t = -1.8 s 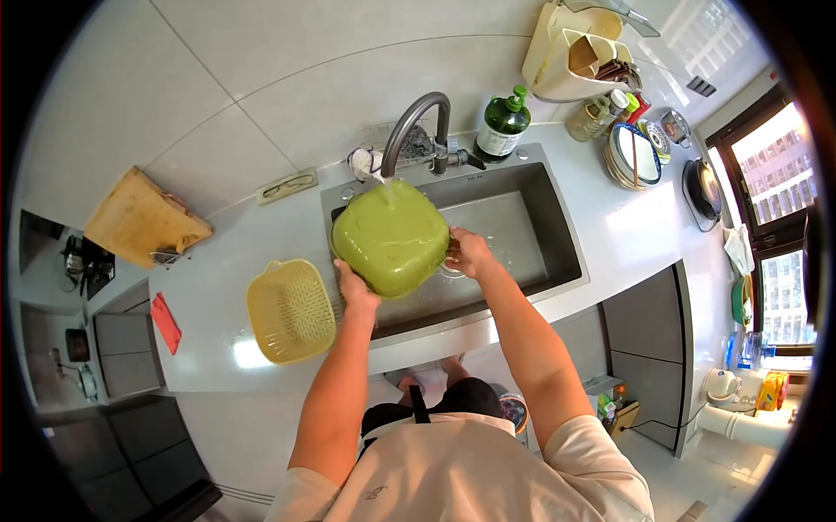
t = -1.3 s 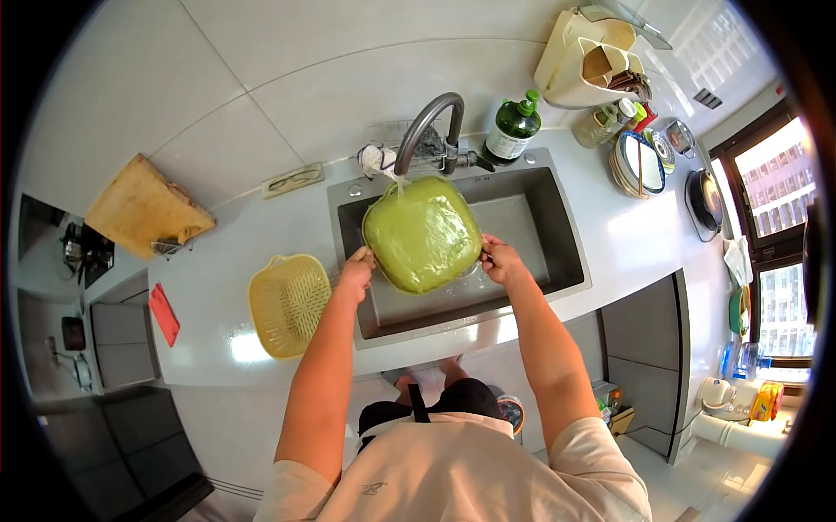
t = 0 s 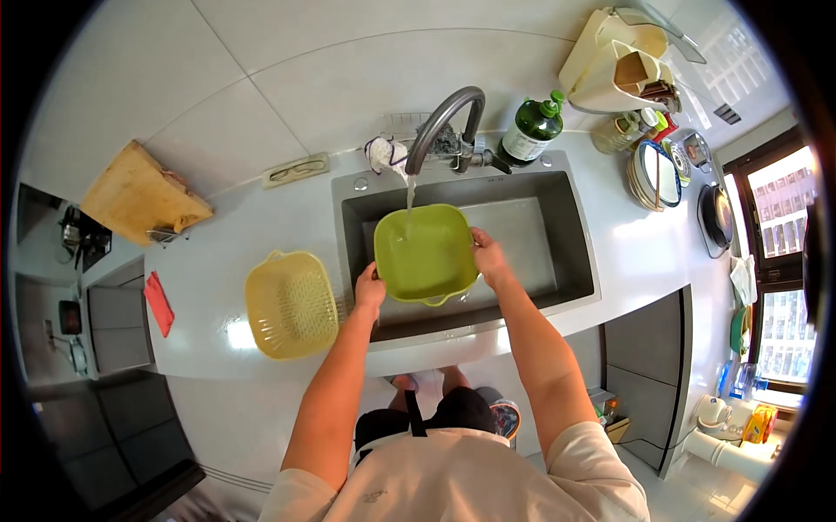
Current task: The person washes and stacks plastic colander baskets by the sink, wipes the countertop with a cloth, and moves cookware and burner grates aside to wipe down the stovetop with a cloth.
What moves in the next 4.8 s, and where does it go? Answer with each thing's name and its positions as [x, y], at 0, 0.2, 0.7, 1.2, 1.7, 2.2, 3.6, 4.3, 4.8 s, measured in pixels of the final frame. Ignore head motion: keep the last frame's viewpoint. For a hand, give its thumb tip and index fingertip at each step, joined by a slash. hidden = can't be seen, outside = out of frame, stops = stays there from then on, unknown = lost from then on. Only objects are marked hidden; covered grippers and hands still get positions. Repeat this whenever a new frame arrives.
green plastic basin: [425, 253] [417, 249] [420, 242] [420, 242] [420, 242] [417, 247] [436, 256] [439, 238] [400, 244]
left hand: [387, 274]/[381, 259] [383, 276]/[373, 265] [410, 262]/[406, 243] [476, 197]/[462, 170] [477, 191]/[462, 163] [405, 258]/[393, 234] [380, 265]/[376, 259] [372, 264]/[364, 264] [336, 272]/[331, 270]
right hand: [469, 243]/[466, 231] [458, 247]/[458, 231] [472, 235]/[474, 216] [509, 197]/[516, 174] [504, 196]/[506, 169] [460, 256]/[465, 239] [502, 264]/[505, 251] [496, 253]/[504, 246] [469, 256]/[472, 244]

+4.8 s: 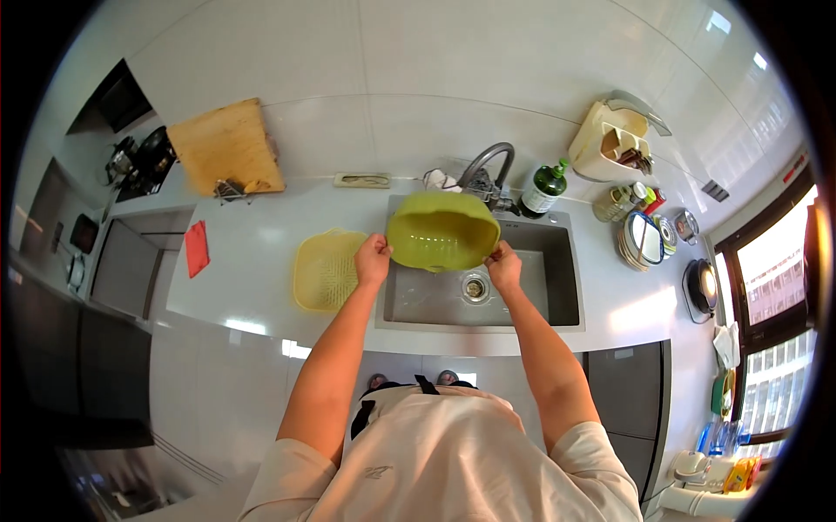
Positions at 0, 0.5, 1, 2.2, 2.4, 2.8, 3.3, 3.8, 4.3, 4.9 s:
green plastic basin: [443, 232] [344, 222] [246, 274] [239, 285] [239, 285] [239, 285] [239, 285] [251, 289] [359, 269] [567, 330]
pale yellow colander basket: [328, 271] [328, 271] [328, 271] [333, 270] [335, 270] [294, 246] [237, 280] [250, 283] [358, 264] [566, 327]
left hand: [388, 246]/[385, 244] [291, 229]/[291, 224] [213, 296]/[213, 290] [299, 278]/[297, 270] [299, 278]/[297, 269] [253, 262]/[249, 250] [208, 301]/[206, 291] [225, 312]/[222, 304] [316, 285]/[312, 269] [526, 318]/[528, 296]
right hand: [486, 259]/[489, 251] [398, 236]/[400, 222] [283, 269]/[287, 260] [362, 262]/[367, 243] [368, 267]/[371, 254] [335, 239]/[336, 218] [264, 267]/[263, 253] [277, 279]/[284, 270] [397, 276]/[407, 268] [586, 362]/[593, 358]

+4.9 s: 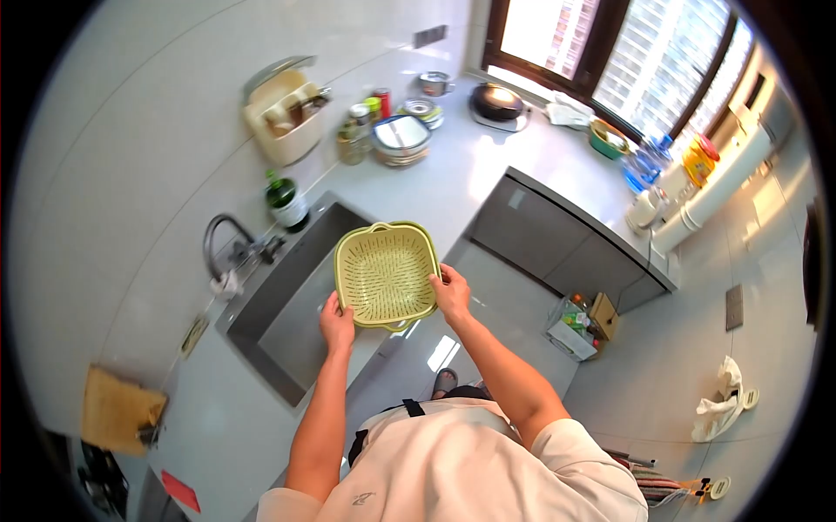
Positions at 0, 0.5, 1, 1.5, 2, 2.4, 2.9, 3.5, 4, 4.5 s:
green plastic basin: [389, 277] [517, 222] [555, 178] [572, 155] [574, 142] [572, 133] hidden hidden hidden hidden
pale yellow colander basket: [387, 275] [507, 226] [549, 189] [563, 166] [563, 153] [561, 146] [551, 141] stops
left hand: [351, 306]/[337, 290] [480, 231]/[472, 216] [526, 175]/[522, 167] [550, 150]/[544, 143] [554, 138]/[547, 132] [555, 130]/[548, 125] [593, 136]/[595, 130] [594, 145]/[596, 138] [592, 151]/[595, 148] [592, 149]/[594, 146]
right hand: [433, 276]/[438, 265] [549, 236]/[554, 231] [580, 196]/[585, 195] [591, 169]/[595, 169] [593, 152]/[595, 153] [588, 144]/[591, 145] [600, 145]/[606, 142] [602, 149]/[604, 146] [603, 154]/[603, 153] [607, 147]/[609, 147]

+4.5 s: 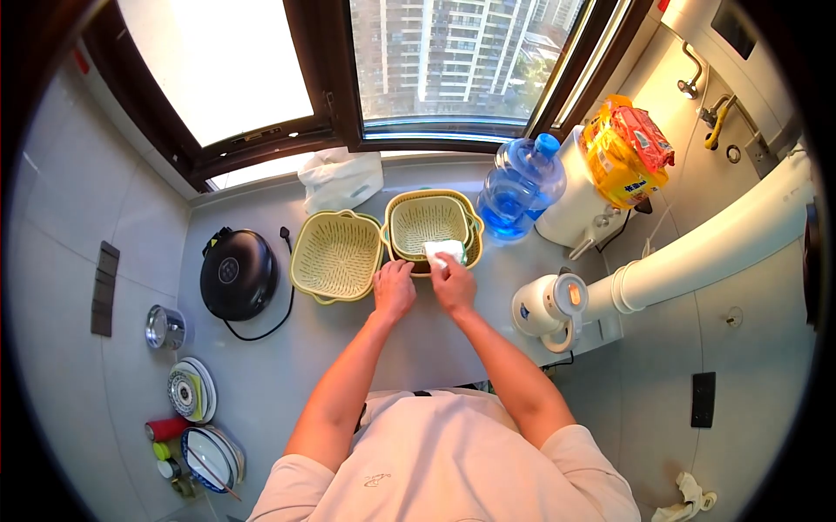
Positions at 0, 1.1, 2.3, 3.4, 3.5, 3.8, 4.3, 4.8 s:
green plastic basin: hidden hidden [294, 257] [333, 245] [346, 237] hidden hidden hidden
pale yellow colander basket: [337, 256] [337, 256] [337, 256] [339, 240] [352, 231] [426, 224] [432, 238] [417, 208]
white cloth with green trim: [444, 253] [407, 315] stops
nested small beige and olive colanders: [428, 224] [428, 224] [346, 235] [335, 235] [348, 226] [423, 219] [431, 232] [416, 200]
deep yellow colander in teal basin: [434, 234] [428, 235] [428, 235] [428, 235] [428, 235] [428, 235] [431, 240] [417, 208]
left hand: [409, 279]/[410, 263] [397, 319]/[392, 310] [313, 259]/[310, 258] [304, 266]/[284, 257] [316, 260]/[296, 250] [395, 252]/[374, 243] [403, 268]/[390, 262] [389, 235]/[384, 227]
right hand: [434, 269]/[438, 259] [425, 313]/[432, 304] [373, 265]/[387, 251] [371, 258]/[387, 243] [386, 251]/[400, 236] [466, 234]/[478, 219] [472, 246]/[484, 247] [455, 217]/[464, 216]

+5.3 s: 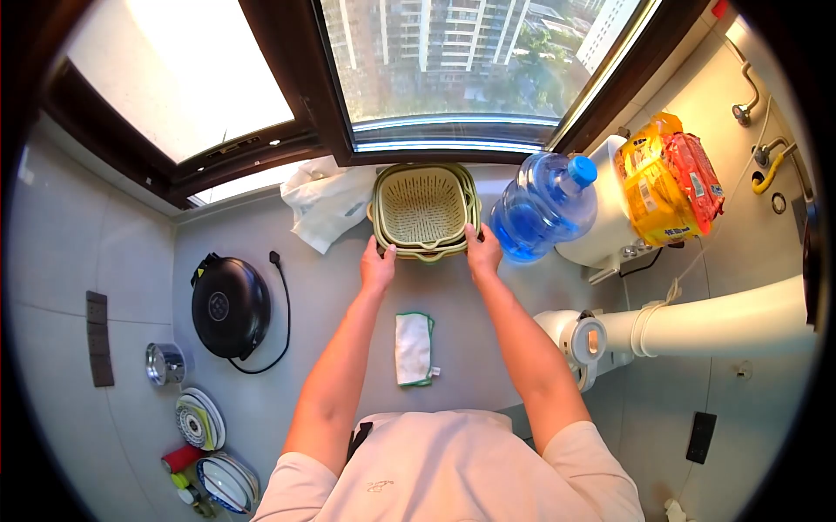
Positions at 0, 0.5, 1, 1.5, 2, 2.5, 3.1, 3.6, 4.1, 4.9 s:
white cloth with green trim: [414, 348] [414, 346] [417, 321] [430, 235] [428, 243] [431, 240] [432, 243] [432, 243] hidden hidden
left hand: [394, 245]/[380, 235] [400, 346]/[389, 338] [408, 335]/[402, 320] [424, 267]/[412, 246] [417, 263]/[399, 234] [414, 277]/[389, 241] [333, 413]/[305, 404] outside outside outside
right hand: [470, 226]/[477, 226] [427, 324]/[438, 315] [428, 314]/[438, 308] [441, 229]/[457, 211] [435, 257]/[446, 238] [436, 259]/[447, 237] [332, 409]/[322, 396] outside outside outside

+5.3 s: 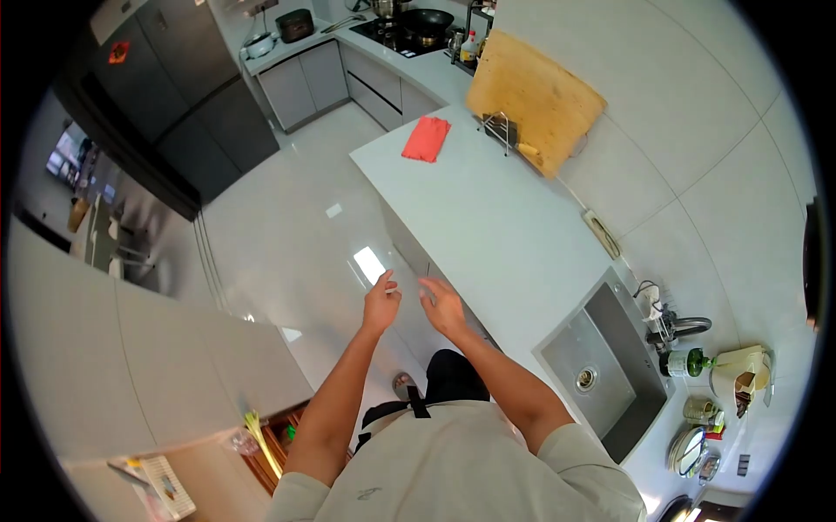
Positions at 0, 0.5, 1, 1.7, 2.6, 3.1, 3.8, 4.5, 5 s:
red cleaning cloth: [426, 140] [426, 140] [426, 138] [405, 144] [455, 143] [469, 181] [490, 259] [522, 302] [557, 282]
left hand: [396, 292]/[389, 271] [370, 198]/[368, 185] [368, 156]/[371, 147] [370, 143]/[379, 137] [411, 134]/[419, 124] [411, 137]/[421, 128] [462, 214]/[478, 210] [494, 235]/[509, 230] [523, 221]/[530, 209]
right hand: [423, 295]/[422, 280] [398, 178]/[395, 168] [417, 132]/[423, 122] [391, 139]/[401, 131] [443, 127]/[462, 127] [460, 162]/[480, 165] [477, 237]/[501, 239] [515, 277]/[539, 286] [551, 260]/[572, 264]

